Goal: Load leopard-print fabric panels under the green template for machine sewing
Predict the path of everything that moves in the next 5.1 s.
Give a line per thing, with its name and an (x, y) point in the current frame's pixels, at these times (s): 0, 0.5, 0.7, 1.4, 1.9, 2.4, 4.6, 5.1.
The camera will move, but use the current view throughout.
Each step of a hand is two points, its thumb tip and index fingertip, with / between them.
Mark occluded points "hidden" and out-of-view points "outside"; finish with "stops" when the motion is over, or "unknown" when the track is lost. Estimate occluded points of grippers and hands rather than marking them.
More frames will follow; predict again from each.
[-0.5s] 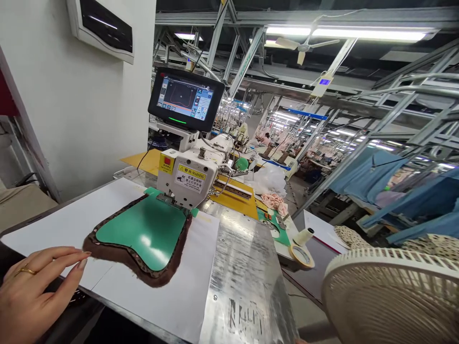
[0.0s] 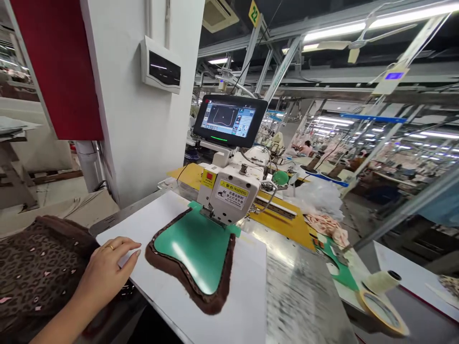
leopard-print fabric panel with brown backing: (183, 277) (183, 277) (183, 277) outside outside outside outside outside
left hand: (137, 250)/(140, 247) (172, 288)/(177, 279) (193, 311)/(199, 300) (207, 325)/(210, 336) (210, 335)/(226, 341) unknown

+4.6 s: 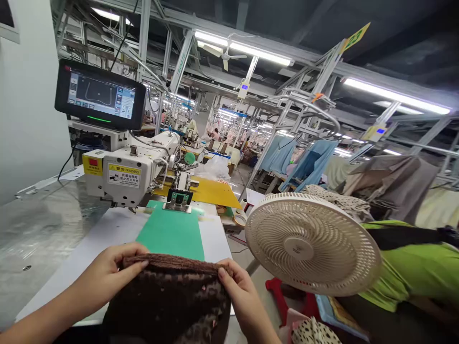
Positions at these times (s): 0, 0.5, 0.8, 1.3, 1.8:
leopard-print fabric panel with brown backing: (171, 298) (170, 312) (173, 321) (174, 311) (162, 277)
right hand: (219, 268)/(215, 278) (207, 265)/(204, 274) (213, 273)/(208, 277) (210, 263)/(207, 269) (211, 235)/(210, 231)

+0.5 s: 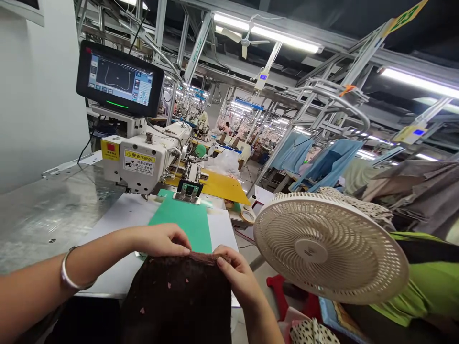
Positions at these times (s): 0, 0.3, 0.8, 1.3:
leopard-print fabric panel with brown backing: (179, 296) (183, 305) (183, 295) (171, 262)
left hand: (188, 256)/(186, 256) (186, 271)/(178, 273) (180, 257)/(173, 264) (181, 220)/(178, 221)
right hand: (217, 257)/(213, 265) (223, 264)/(217, 268) (220, 255)/(215, 260) (220, 228)/(218, 223)

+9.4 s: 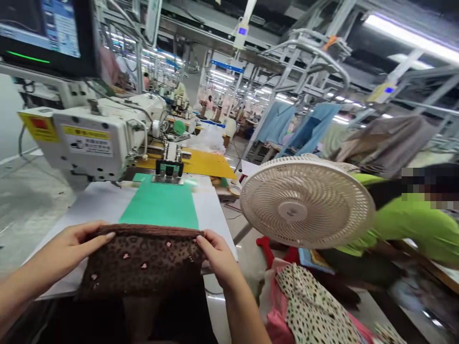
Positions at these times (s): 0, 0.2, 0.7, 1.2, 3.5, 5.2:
leopard-print fabric panel: (146, 262) (152, 260) (148, 259) (145, 304) hidden (161, 244)
left hand: (115, 235)/(117, 235) (121, 230)/(123, 233) (124, 230)/(119, 239) (105, 265)/(102, 274) (139, 198)/(144, 197) (136, 195)/(137, 192)
right hand: (196, 237)/(196, 244) (198, 231)/(202, 238) (195, 233)/(203, 239) (198, 258)/(199, 263) (194, 194)/(198, 201) (197, 191)/(200, 197)

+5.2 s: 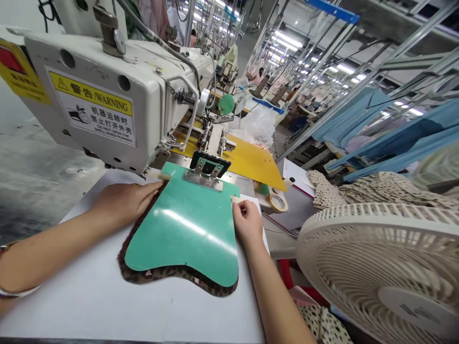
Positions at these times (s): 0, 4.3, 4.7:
leopard-print fabric panel: (179, 273) (153, 243) (153, 243)
left hand: (159, 193)/(161, 187) outside outside
right hand: (236, 204)/(238, 212) outside (199, 341)/(190, 338)

